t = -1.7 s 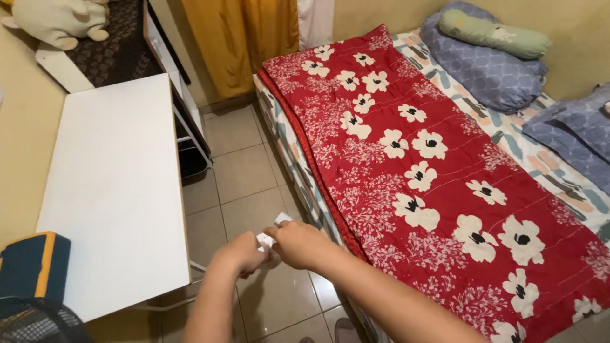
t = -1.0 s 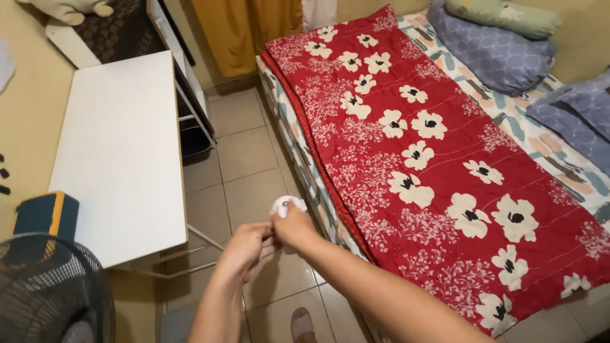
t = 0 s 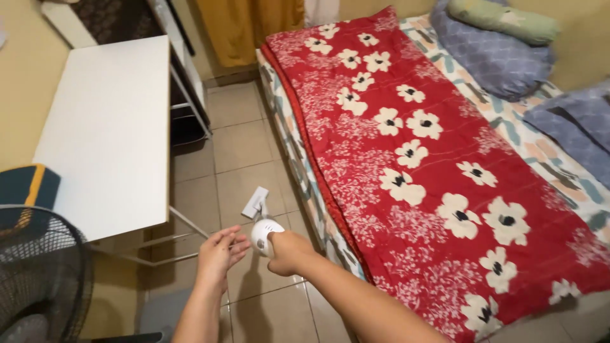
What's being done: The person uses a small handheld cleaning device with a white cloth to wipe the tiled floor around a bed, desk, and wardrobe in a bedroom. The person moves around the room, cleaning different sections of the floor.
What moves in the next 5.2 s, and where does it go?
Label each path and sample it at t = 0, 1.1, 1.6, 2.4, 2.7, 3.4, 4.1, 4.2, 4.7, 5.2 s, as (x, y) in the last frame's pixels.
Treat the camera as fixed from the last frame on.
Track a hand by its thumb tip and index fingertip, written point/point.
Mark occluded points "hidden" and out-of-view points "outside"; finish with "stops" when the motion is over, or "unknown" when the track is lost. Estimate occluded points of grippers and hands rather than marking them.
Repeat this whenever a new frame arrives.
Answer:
white stick vacuum cleaner: (266, 233) (247, 234) (238, 227) (208, 288) (228, 272) (262, 287) (251, 267) (259, 277) (284, 336) outside
left hand: (230, 234)/(238, 228) (206, 243)/(215, 236) (231, 231)/(236, 235) (201, 324)/(209, 293) (219, 312)/(225, 275) (235, 319)/(252, 289) (256, 303)/(249, 287) (252, 312)/(250, 303) (271, 324)/(278, 311) outside
right hand: (276, 262)/(273, 247) (259, 260)/(262, 230) (238, 231)/(237, 230) (208, 278)/(212, 259) (234, 278)/(240, 259) (263, 258)/(266, 241) (246, 280)/(260, 260) (249, 290)/(256, 281) outside outside

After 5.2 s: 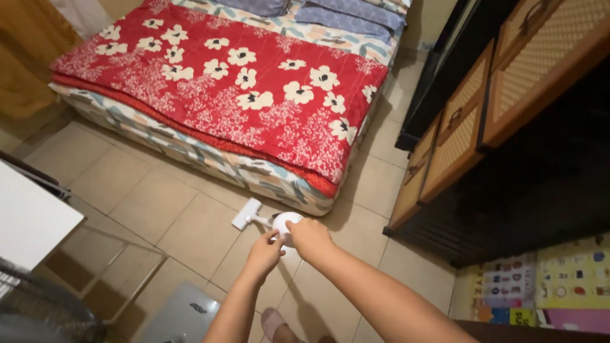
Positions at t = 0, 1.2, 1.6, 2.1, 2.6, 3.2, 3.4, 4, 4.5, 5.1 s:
white stick vacuum cleaner: (285, 226) (282, 253) (337, 267) (355, 241) (380, 191) (403, 134) (399, 115) (394, 78) (406, 47) (412, 46)
left hand: (284, 238)/(278, 231) (269, 246)/(284, 255) (330, 254)/(338, 266) (348, 231)/(355, 238) (373, 189)/(374, 192) (399, 140)/(402, 140) (398, 121)/(404, 121) (384, 96)/(383, 98) (396, 55)/(400, 57) (404, 48)/(406, 53)
right hand: (297, 236)/(290, 226) (284, 271)/(281, 260) (335, 286)/(345, 278) (350, 253)/(356, 247) (382, 195)/(385, 197) (407, 131)/(407, 136) (402, 112)/(403, 118) (387, 81)/(394, 79) (401, 45)/(404, 50) (406, 46)/(417, 47)

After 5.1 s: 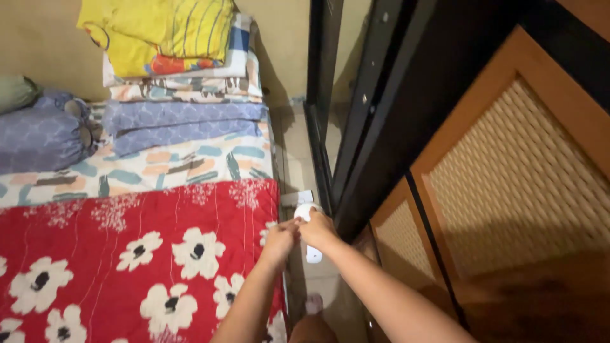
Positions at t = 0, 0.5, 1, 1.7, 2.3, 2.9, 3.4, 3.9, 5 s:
white stick vacuum cleaner: (306, 212) (291, 151) (284, 111) (275, 92) (258, 84) (260, 88) (253, 81) (252, 81) (252, 90)
left hand: (297, 223)/(303, 220) (275, 153)/(280, 152) (259, 109)/(264, 110) (256, 85)/(261, 87) (258, 89)/(255, 96) (250, 105)/(251, 106) (238, 95)/(241, 95) (233, 93)/(239, 94) (233, 103)/(243, 99)
right hand: (300, 223)/(314, 207) (284, 154)/(297, 147) (283, 115)/(290, 107) (273, 98)/(283, 92) (261, 92)/(259, 100) (259, 77)/(261, 77) (261, 69)/(264, 66) (259, 72)/(262, 69) (260, 78)/(263, 76)

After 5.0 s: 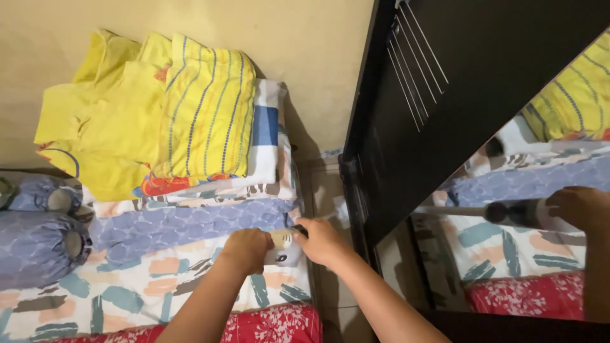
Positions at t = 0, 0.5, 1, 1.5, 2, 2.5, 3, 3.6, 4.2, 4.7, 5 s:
white stick vacuum cleaner: (282, 244) (279, 263) (284, 291) (320, 294) outside outside (355, 331) (362, 342) outside outside outside
left hand: (254, 267)/(269, 249) (255, 282)/(263, 268) (289, 300)/(283, 303) (311, 319)/(326, 314) (311, 338)/(319, 327) outside/(318, 338) outside outside outside outside outside
right hand: (296, 236)/(299, 221) (286, 247)/(287, 229) (278, 297)/(284, 289) (310, 299)/(325, 278) outside/(355, 315) outside/(367, 326) (363, 342)/(366, 326) outside/(373, 341) outside outside outside

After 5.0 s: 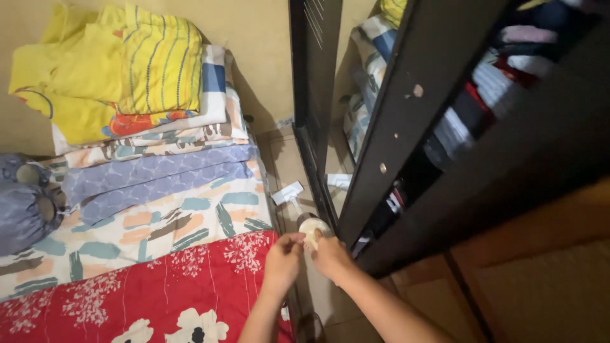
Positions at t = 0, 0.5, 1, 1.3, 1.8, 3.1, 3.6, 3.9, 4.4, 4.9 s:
white stick vacuum cleaner: (313, 232) (312, 284) (273, 309) (262, 289) (259, 272) (318, 309) outside outside (334, 311) (329, 307)
left hand: (298, 242)/(303, 236) (315, 289)/(298, 281) outside/(268, 300) (230, 312)/(261, 289) (232, 296)/(257, 271) (314, 339)/(313, 299) outside outside (295, 337)/(295, 322) (298, 336)/(298, 320)
right hand: (313, 252)/(316, 227) (322, 296)/(316, 293) (294, 304)/(296, 281) (282, 279)/(282, 258) (285, 261)/(285, 242) (304, 308)/(298, 296) outside outside (337, 331)/(342, 298) (329, 330)/(334, 291)

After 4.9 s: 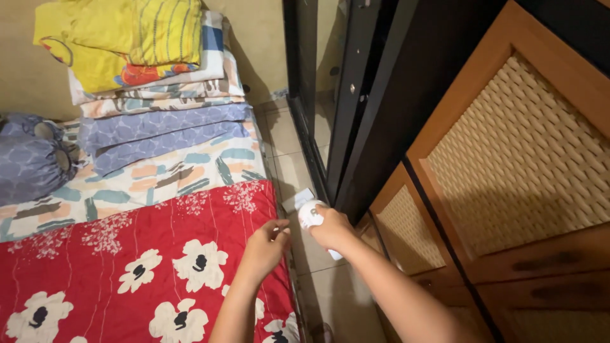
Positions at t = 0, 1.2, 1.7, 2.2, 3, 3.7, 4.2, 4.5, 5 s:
white stick vacuum cleaner: (312, 214) outside outside outside outside outside outside outside outside
left hand: (285, 230)/(285, 223) outside outside outside outside outside outside outside/(290, 335) (241, 330)/(260, 314)
right hand: (311, 229)/(317, 204) outside outside outside outside outside outside outside outside

